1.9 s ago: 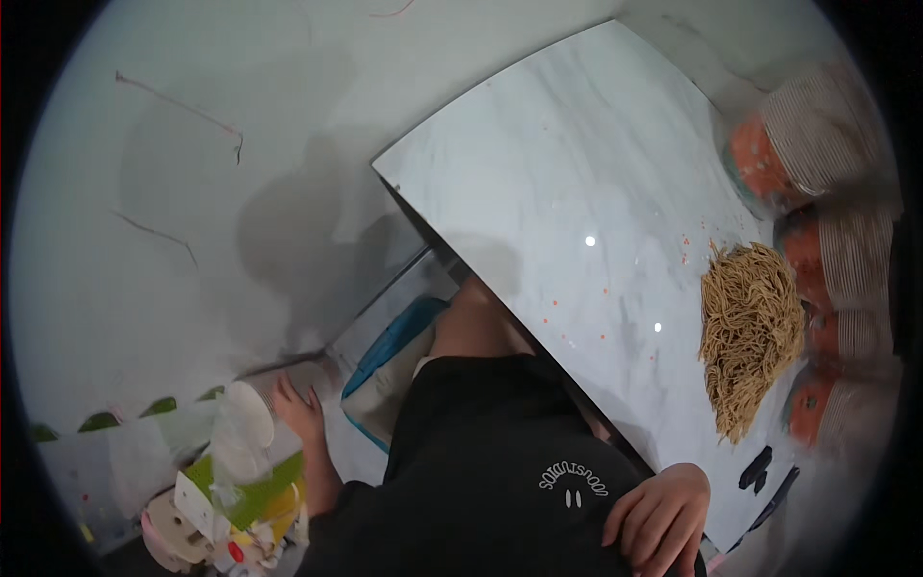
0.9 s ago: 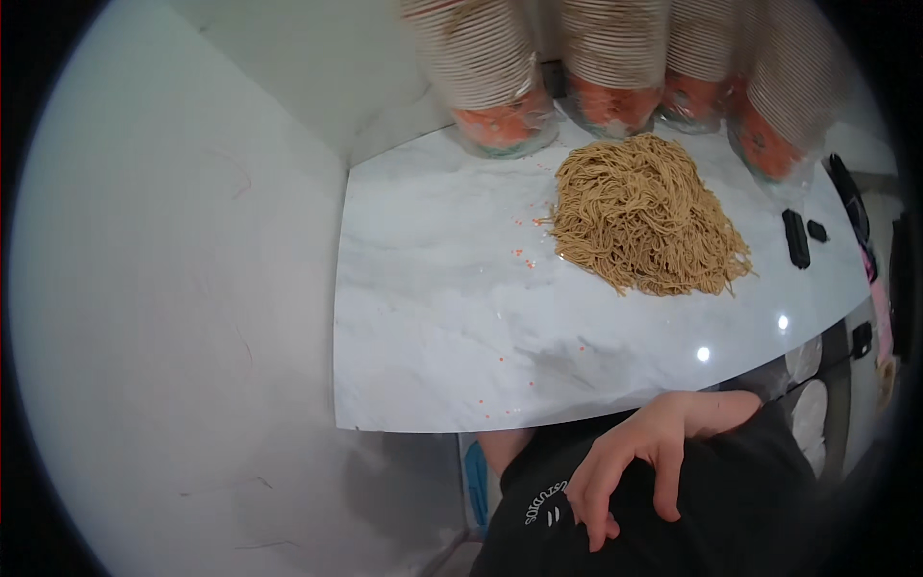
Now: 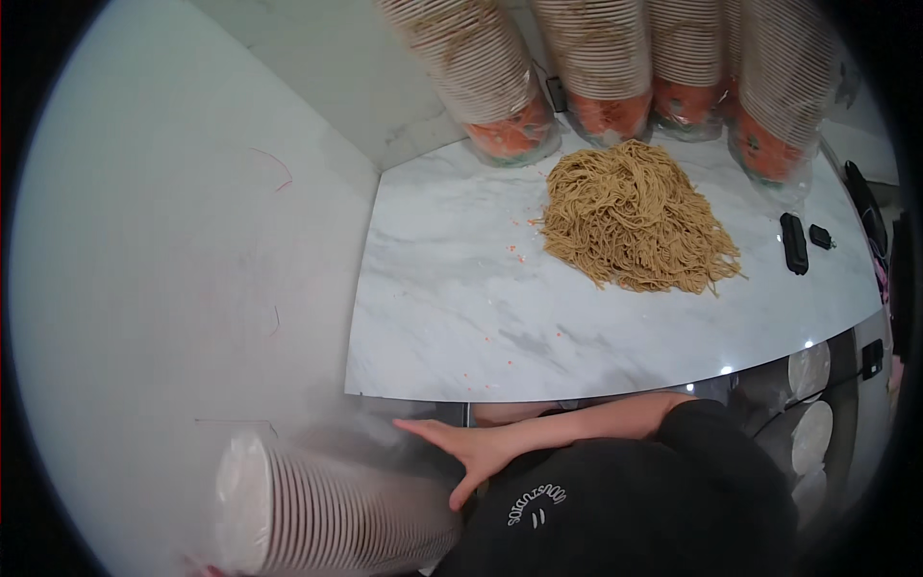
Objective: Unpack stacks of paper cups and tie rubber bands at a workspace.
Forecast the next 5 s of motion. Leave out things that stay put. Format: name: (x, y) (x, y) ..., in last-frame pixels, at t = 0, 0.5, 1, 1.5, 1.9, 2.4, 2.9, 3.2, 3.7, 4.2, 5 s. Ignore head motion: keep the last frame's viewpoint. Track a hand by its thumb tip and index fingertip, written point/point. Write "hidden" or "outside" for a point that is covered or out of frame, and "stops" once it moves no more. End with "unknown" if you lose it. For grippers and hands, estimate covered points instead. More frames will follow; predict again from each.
tall stack of orange paper cups: (329, 516) (271, 243) (320, 214) (260, 232) (280, 228) (312, 232) (312, 232) (312, 232) (364, 207) (397, 201) (365, 206)
clear plastic sleeve: (320, 508) (235, 233) (274, 204) (157, 235) (187, 222) (198, 249) (203, 231) (213, 217) (287, 170) (468, 328) (478, 256)
left hand: (193, 567)/outside (95, 193)/(73, 202) (178, 160)/(138, 167) (190, 181)/(182, 148) (228, 106)/(223, 94) (238, 124)/(251, 89) (255, 147)/(269, 113) (235, 164)/(231, 138) (300, 236)/(225, 227) (474, 361)/(428, 294) (252, 242)/(220, 224)
right hand: (454, 505)/(398, 421) (416, 383)/(409, 217) (462, 200)/(464, 117) (187, 82)/(198, 70) outside/(271, 10) (289, 109)/(283, 80) (369, 79)/(354, 57) outside (364, 112)/(380, 69) (530, 328)/(509, 273) (482, 328)/(463, 235)

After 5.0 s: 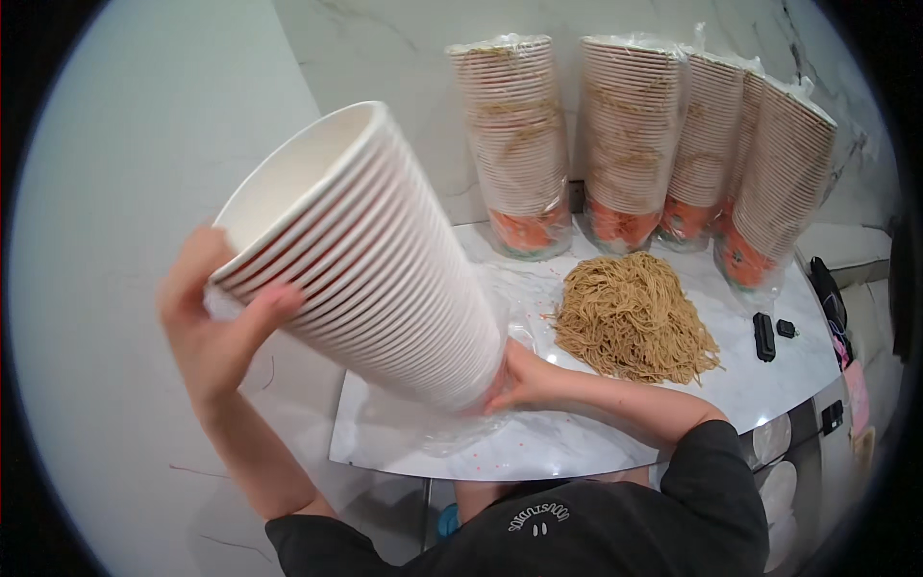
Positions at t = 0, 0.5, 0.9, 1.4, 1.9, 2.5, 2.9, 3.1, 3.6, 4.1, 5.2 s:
tall stack of orange paper cups: (378, 274) (324, 457) (368, 366) (445, 257) (361, 297) (389, 270) stops
clear plastic sleeve: (498, 346) (461, 370) (460, 227) (441, 149) (448, 96) hidden hidden hidden hidden hidden (365, 275)
short stack of orange paper cups: hidden hidden hidden hidden hidden hidden hidden hidden hidden (389, 237) (681, 229)
left hand: (290, 296)/(246, 259) (297, 573)/(268, 554) (325, 538)/(288, 525) (395, 396)/(394, 393) (400, 378)/(313, 351) (388, 328)/(386, 309) (404, 333)/(401, 313) (390, 325)/(385, 307) (370, 402)/(352, 381) (438, 352)/(340, 301) (619, 376)/(549, 294)
right hand: (488, 415)/(473, 321) (465, 399)/(451, 363) (495, 234)/(489, 191) (445, 98)/(413, 86) (523, 60)/(524, 38) (432, 226)/(432, 215) (481, 242)/(485, 222) (489, 246)/(496, 224) (509, 343)/(501, 257) (444, 350)/(468, 229) (636, 374)/(640, 309)

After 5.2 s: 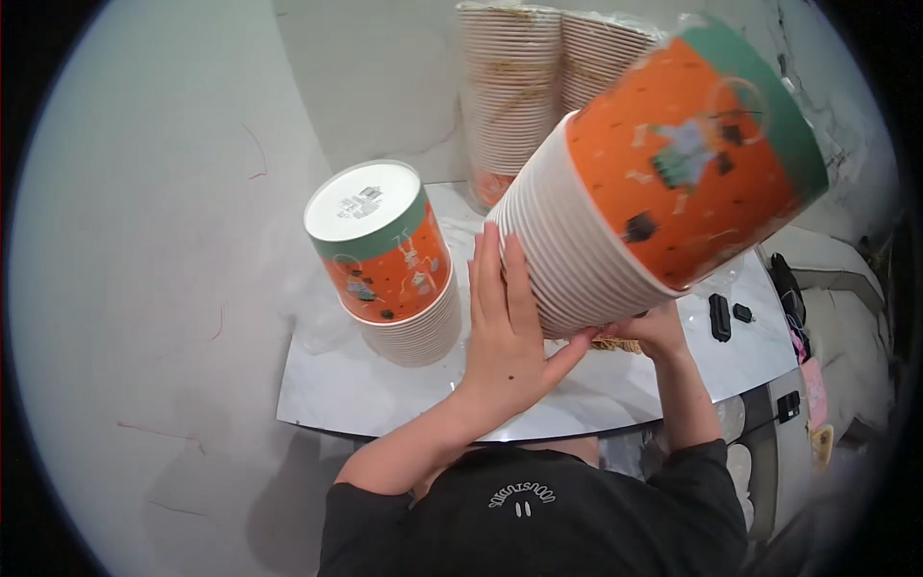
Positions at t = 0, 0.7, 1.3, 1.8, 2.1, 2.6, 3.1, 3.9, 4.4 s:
short stack of orange paper cups: (649, 195) (414, 250) (415, 179) (425, 163) (423, 196) (421, 159) stops
orange paper cup: hidden hidden hidden hidden (415, 117) (390, 131) (442, 274) (443, 303) (460, 231)
orange paper cup: hidden hidden hidden hidden hidden hidden hidden (343, 268) (242, 297)
orange paper cup: hidden hidden hidden hidden hidden hidden hidden (377, 310) (306, 303)
left hand: (578, 331)/(512, 234) (449, 341)/(389, 286) (429, 259)/(397, 235) (394, 173)/(391, 163) (384, 153)/(383, 147) (387, 207)/(321, 172) (394, 330)/(346, 288) (341, 345)/(327, 332) (273, 352)/(252, 336)
right hand: (595, 333)/(602, 271) (448, 338)/(491, 246) (429, 242)/(465, 181) (420, 196)/(464, 148) (415, 171)/(463, 125) (401, 218)/(456, 135) (492, 297)/(506, 226) (455, 374)/(430, 249) (481, 272)/(507, 188)

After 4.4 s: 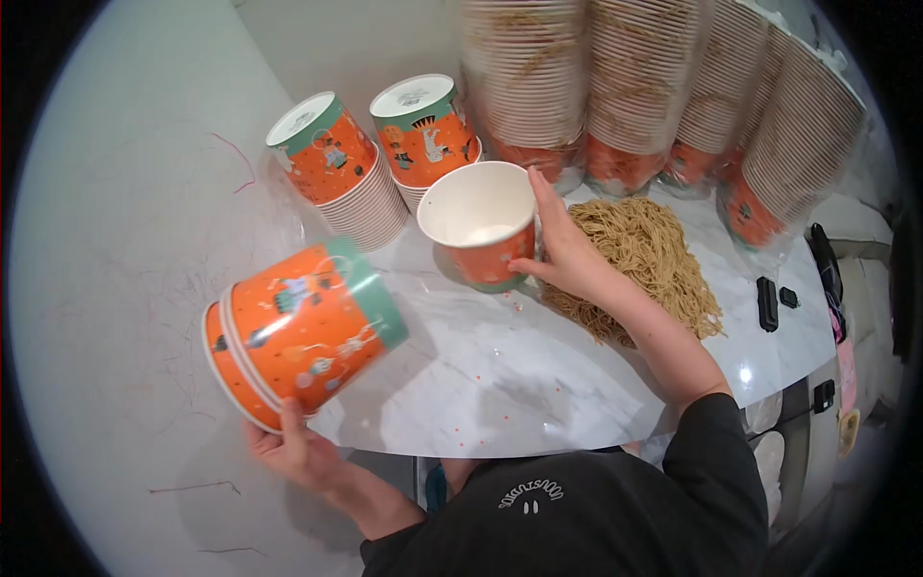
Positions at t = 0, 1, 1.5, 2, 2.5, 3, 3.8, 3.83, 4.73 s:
orange paper cup: (231, 368) (321, 282) (355, 264) stops
orange paper cup: hidden (421, 291) (407, 329) (382, 362) (416, 372) (364, 381) (302, 365) (301, 366) (308, 371)
orange paper cup: (314, 326) (505, 311) (477, 333) (447, 382) (464, 398) (482, 412) (422, 354) (422, 354) (471, 287)
orange paper cup: hidden hidden hidden hidden hidden hidden (413, 125) (413, 125) (354, 38)
left hand: (284, 398)/(259, 382) (350, 315)/(343, 303) (417, 414)/(422, 387) (382, 419)/(385, 414) (384, 407)/(370, 415) (269, 395)/(262, 416) (330, 395)/(322, 388) (332, 393)/(322, 385) (447, 352)/(435, 321)
right hand: (510, 268)/(535, 168) (477, 379)/(499, 242) (477, 399)/(483, 274) (451, 439)/(453, 325) (492, 474)/(485, 339) (512, 474)/(498, 340) (443, 198)/(464, 157) (420, 170)/(446, 117) (320, 19)/outside

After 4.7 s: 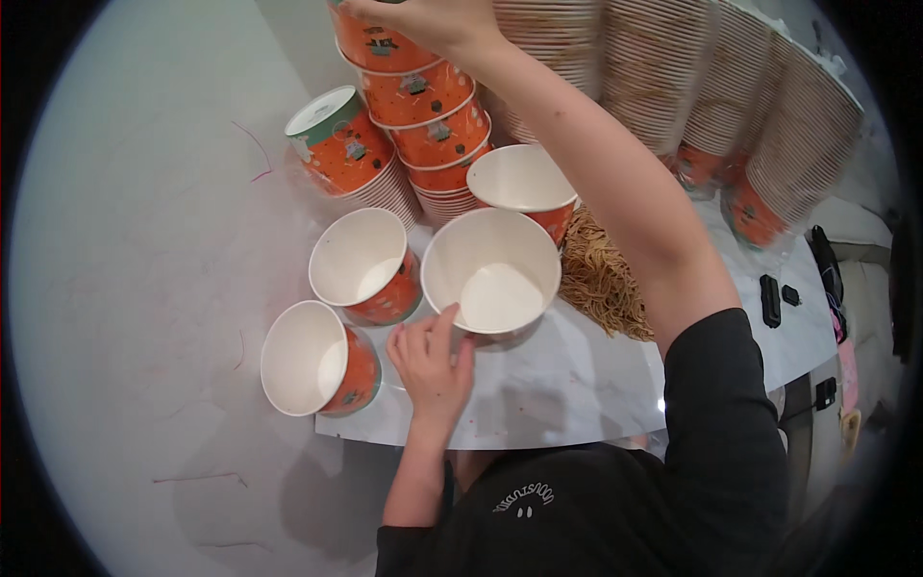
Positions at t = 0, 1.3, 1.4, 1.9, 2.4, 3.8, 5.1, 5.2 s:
orange paper cup: (490, 277) (456, 263) stops
orange paper cup: (387, 29) (544, 342) (549, 340) (603, 339) stops
tan band: hidden hidden hidden (667, 254) (637, 249) (611, 262) (621, 234) (625, 229)
left hand: (464, 343)/(455, 309) (571, 418)/(583, 387) (581, 418)/(588, 378) (600, 316)/(608, 287) (637, 254)/(644, 236) (612, 234)/(597, 253) (612, 248)/(601, 253) (605, 246)/(595, 239)
right hand: (355, 9)/outside (676, 267)/(672, 247) (673, 256)/(667, 237) (678, 259)/(676, 252) (642, 244)/(638, 212) (615, 263)/(599, 232) (636, 238)/(636, 227) (635, 234)/(635, 226)

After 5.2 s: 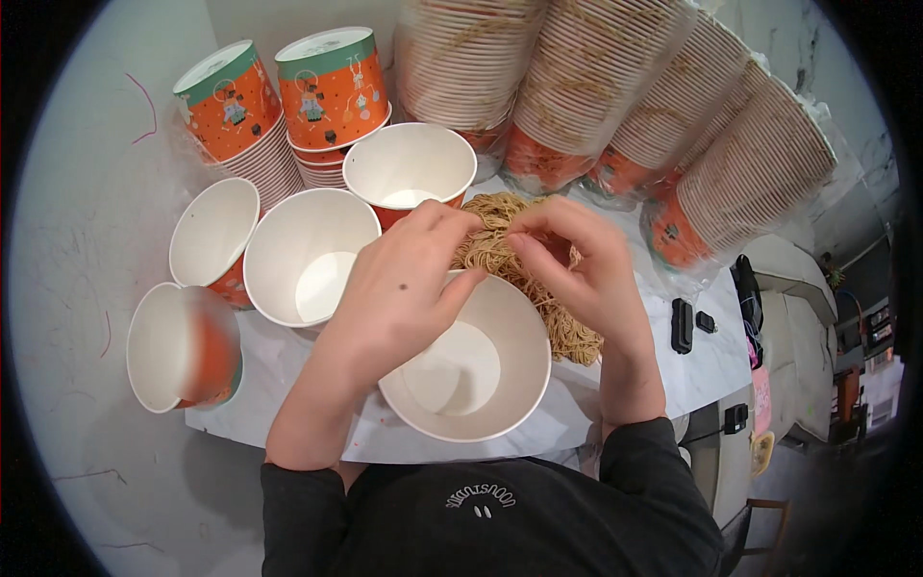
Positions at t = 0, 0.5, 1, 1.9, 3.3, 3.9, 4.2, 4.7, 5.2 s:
orange paper cup: (466, 358) (479, 329) (484, 221) (482, 225) (479, 224) (436, 279) (474, 296) (505, 396) (509, 441)
tan band: (506, 235) (516, 282) (523, 275) (535, 246) (517, 241) (495, 257) (529, 248) (494, 278) (455, 377)
left hand: (478, 253)/(468, 242) (457, 278)/(479, 270) (502, 283)/(521, 203) (511, 282)/(516, 230) (487, 242)/(502, 225) (479, 261)/(476, 248) (480, 264)/(479, 248) (486, 254)/(473, 258) (468, 282)/(508, 290)
right hand: (519, 243)/(520, 233) (541, 285)/(533, 280) (523, 280)/(538, 265) (553, 251)/(559, 238) (523, 249)/(533, 235) (523, 268)/(519, 241) (560, 239)/(555, 231) (508, 300)/(505, 282) (481, 379)/(472, 375)

